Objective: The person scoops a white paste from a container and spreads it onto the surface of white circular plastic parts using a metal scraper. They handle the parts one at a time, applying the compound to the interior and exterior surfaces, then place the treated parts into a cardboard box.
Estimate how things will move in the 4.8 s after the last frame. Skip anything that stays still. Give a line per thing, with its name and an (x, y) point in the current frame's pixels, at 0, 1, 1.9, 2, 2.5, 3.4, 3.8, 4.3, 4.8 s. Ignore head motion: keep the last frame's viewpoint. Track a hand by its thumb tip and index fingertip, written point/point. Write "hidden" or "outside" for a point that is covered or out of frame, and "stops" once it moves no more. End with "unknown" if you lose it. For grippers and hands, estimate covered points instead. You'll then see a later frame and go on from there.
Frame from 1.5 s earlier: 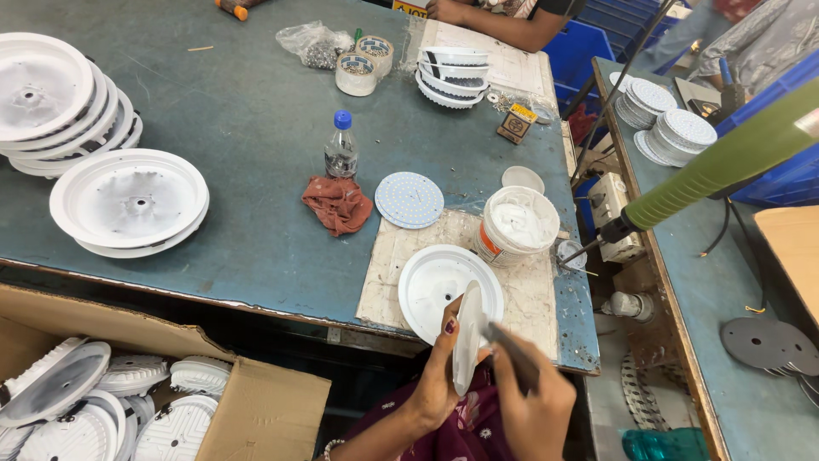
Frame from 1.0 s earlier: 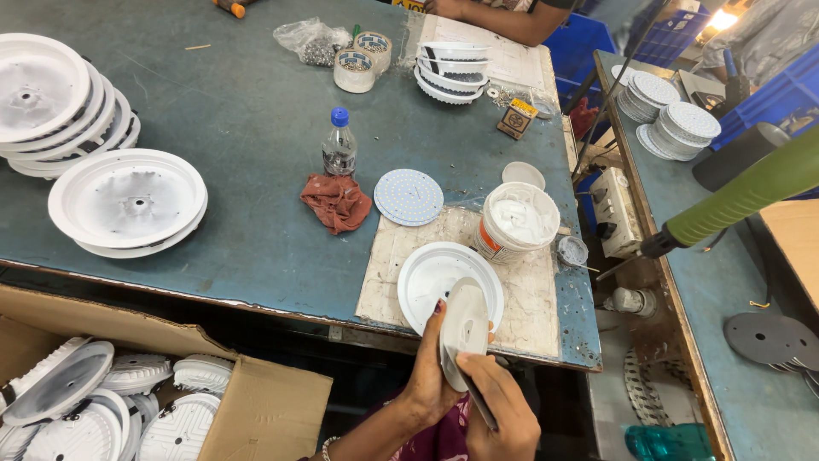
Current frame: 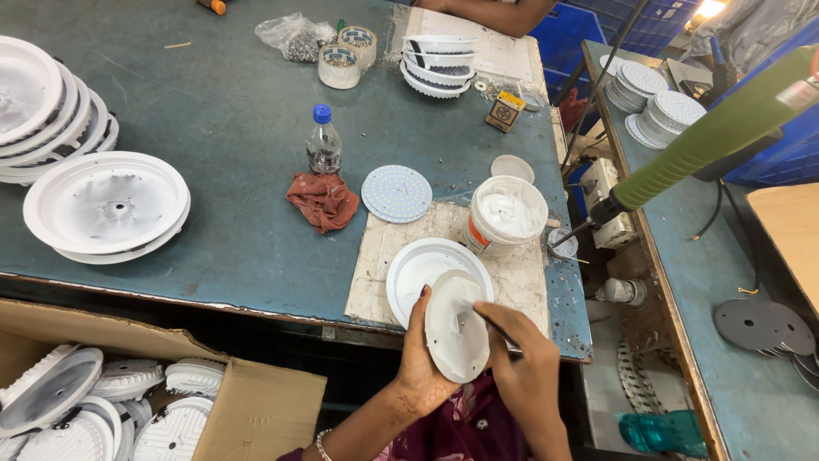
metal scraper: (496, 327) (487, 354) (541, 298) (546, 295) (539, 292) stops
round LED board: (457, 327) (450, 311) (420, 269) (439, 260) (446, 290) (413, 207) (404, 129) (409, 117) (409, 117)
white round plastic housing: (436, 286) (436, 286) (436, 286) (436, 286) (436, 286) (413, 206) (404, 127) (409, 116) (409, 116)
left hand: (420, 291)/(468, 289) (426, 302)/(444, 275) (411, 266)/(426, 230) (450, 287)/(440, 233) (449, 291)/(432, 238) (372, 220)/(376, 211) (399, 136)/(393, 137) (415, 343)/(429, 351) (387, 335)/(382, 324)
right hand: (492, 336)/(481, 311) (475, 356)/(478, 336) (548, 308)/(538, 300) (556, 300)/(547, 289) (550, 298)/(541, 287) stops

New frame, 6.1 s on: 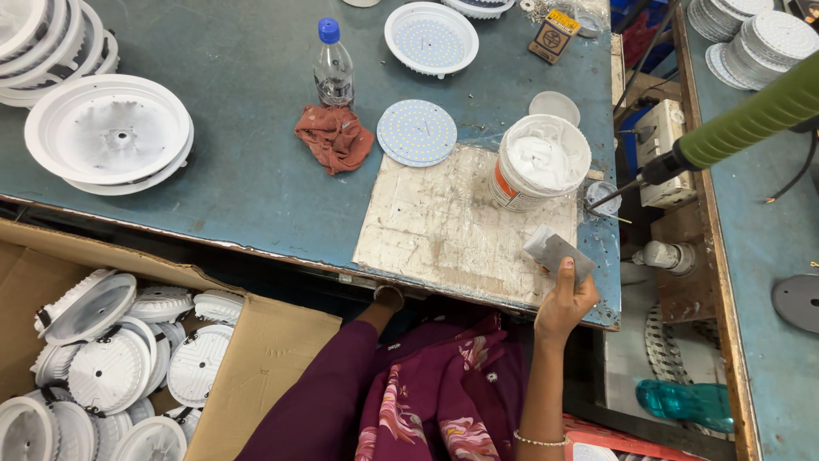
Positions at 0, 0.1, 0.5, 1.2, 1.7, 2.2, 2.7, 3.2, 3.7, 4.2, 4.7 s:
white round plastic housing: (152, 444) (152, 444) (152, 444) (152, 444) (152, 444) (152, 444) outside outside outside (170, 305) (436, 245)
left hand: (406, 293)/(405, 278) (407, 295)/(405, 285) (413, 285)/(411, 272) (405, 280)/(404, 263) (435, 284)/(430, 259) (313, 304)/(314, 301) (168, 406)/(158, 420) (183, 407)/(160, 414) (107, 446)/(90, 438) (222, 393)/(213, 376) (442, 314)/(445, 317)

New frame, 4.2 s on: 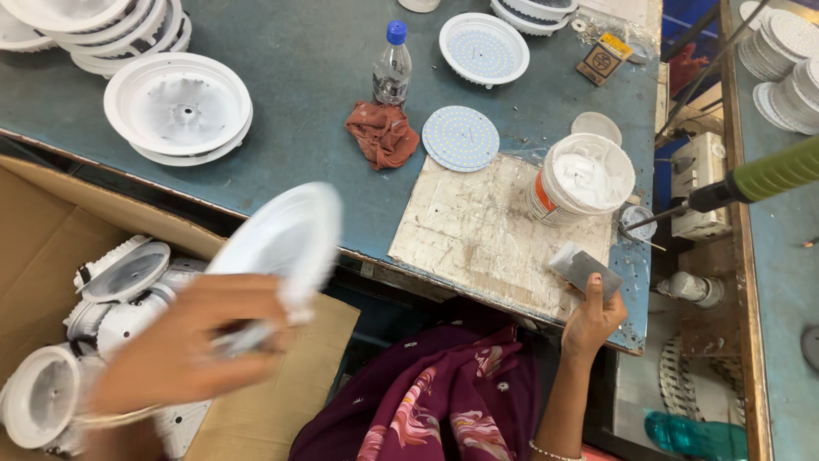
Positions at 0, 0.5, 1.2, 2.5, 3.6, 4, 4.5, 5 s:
metal scraper: (585, 271) (597, 273) (567, 259) (634, 171) (629, 155) (612, 163) (624, 160) (615, 182)
white round plastic housing: (273, 260) (482, 246) (475, 251) (485, 245) (468, 241) stops
left hand: (262, 361)/(256, 344) (469, 317)/(471, 320) (442, 205)/(457, 203) (462, 202)/(483, 202) (449, 198)/(471, 201) (450, 200)/(470, 207) (451, 203)/(467, 202) (452, 202)/(469, 200)
right hand: (598, 276)/(589, 269) (609, 278)/(602, 273) (582, 273)/(568, 255) (643, 181)/(640, 163) (628, 155)/(634, 131) (609, 163)/(614, 138) (623, 154)/(633, 138) (626, 189)/(620, 173)

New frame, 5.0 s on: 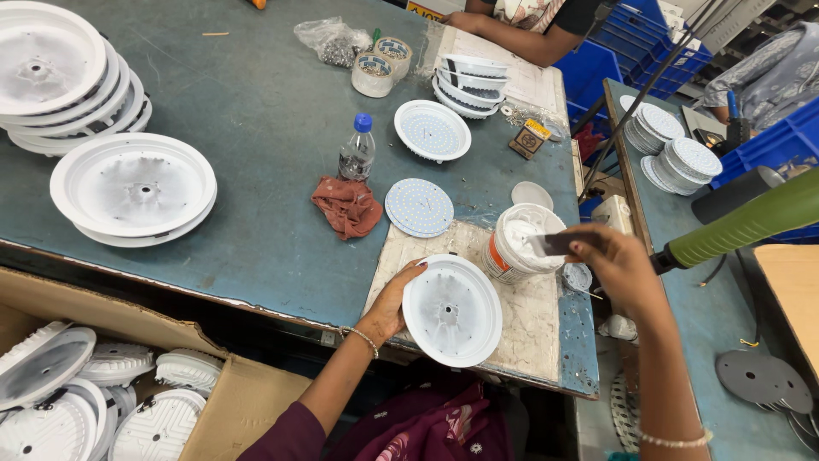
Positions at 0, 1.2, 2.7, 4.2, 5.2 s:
metal scraper: (563, 243) (489, 311) (476, 326) (500, 323) (493, 333)
white round plastic housing: (452, 310) (450, 311) (478, 316) (481, 314) (477, 321)
left hand: (423, 266)/(437, 261) (423, 275)/(436, 260) (469, 287)/(479, 266) (473, 277)/(484, 261) (460, 292)/(469, 270)
right hand: (572, 249)/(566, 236) (497, 323)/(494, 307) (475, 331)/(471, 300) (505, 335)/(498, 312) (490, 334)/(484, 312)

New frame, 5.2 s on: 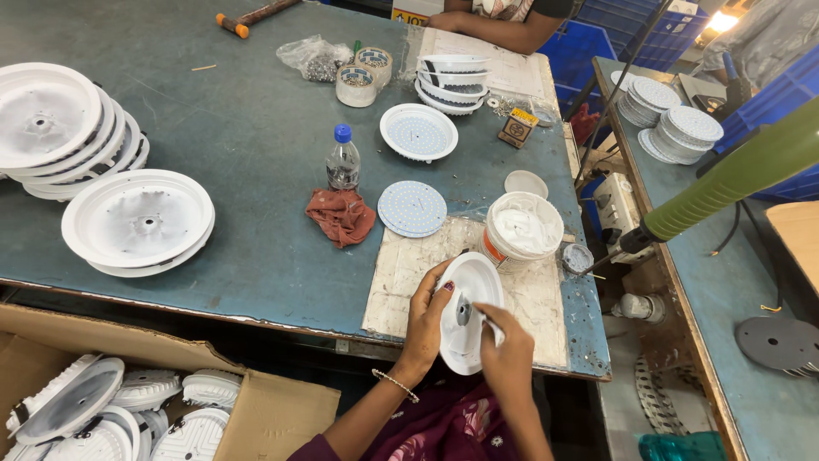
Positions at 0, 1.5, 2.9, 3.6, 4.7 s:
metal scraper: (488, 323) (471, 322) (482, 325) (502, 320) (475, 360)
right hand: (485, 325)/(477, 303) (471, 327)/(465, 304) (476, 330)/(474, 302) (503, 325)/(491, 304) (487, 370)/(479, 346)

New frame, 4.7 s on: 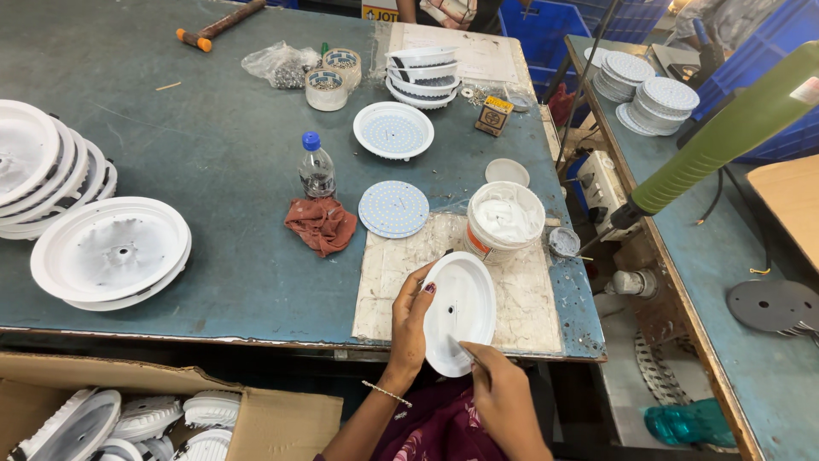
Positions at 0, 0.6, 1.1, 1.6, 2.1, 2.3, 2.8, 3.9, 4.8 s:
metal scraper: (467, 353) (456, 344) (453, 347) (476, 301) (478, 295) (446, 306) (481, 299) (495, 326) (499, 309)
left hand: (430, 289)/(439, 266) (428, 290)/(438, 269) (422, 281)/(437, 265) (426, 286)/(440, 269) (424, 284)/(439, 268) (424, 283)/(438, 267) (423, 284)/(437, 268) (413, 268)/(429, 259) (426, 212)/(388, 158)
right hand: (480, 363)/(470, 339) (450, 348)/(450, 319) (472, 363)/(440, 337) (481, 305)/(470, 278) (479, 299)/(476, 282) (461, 325)/(445, 296) (488, 308)/(480, 284) (503, 334)/(484, 317) (497, 314)/(493, 303)

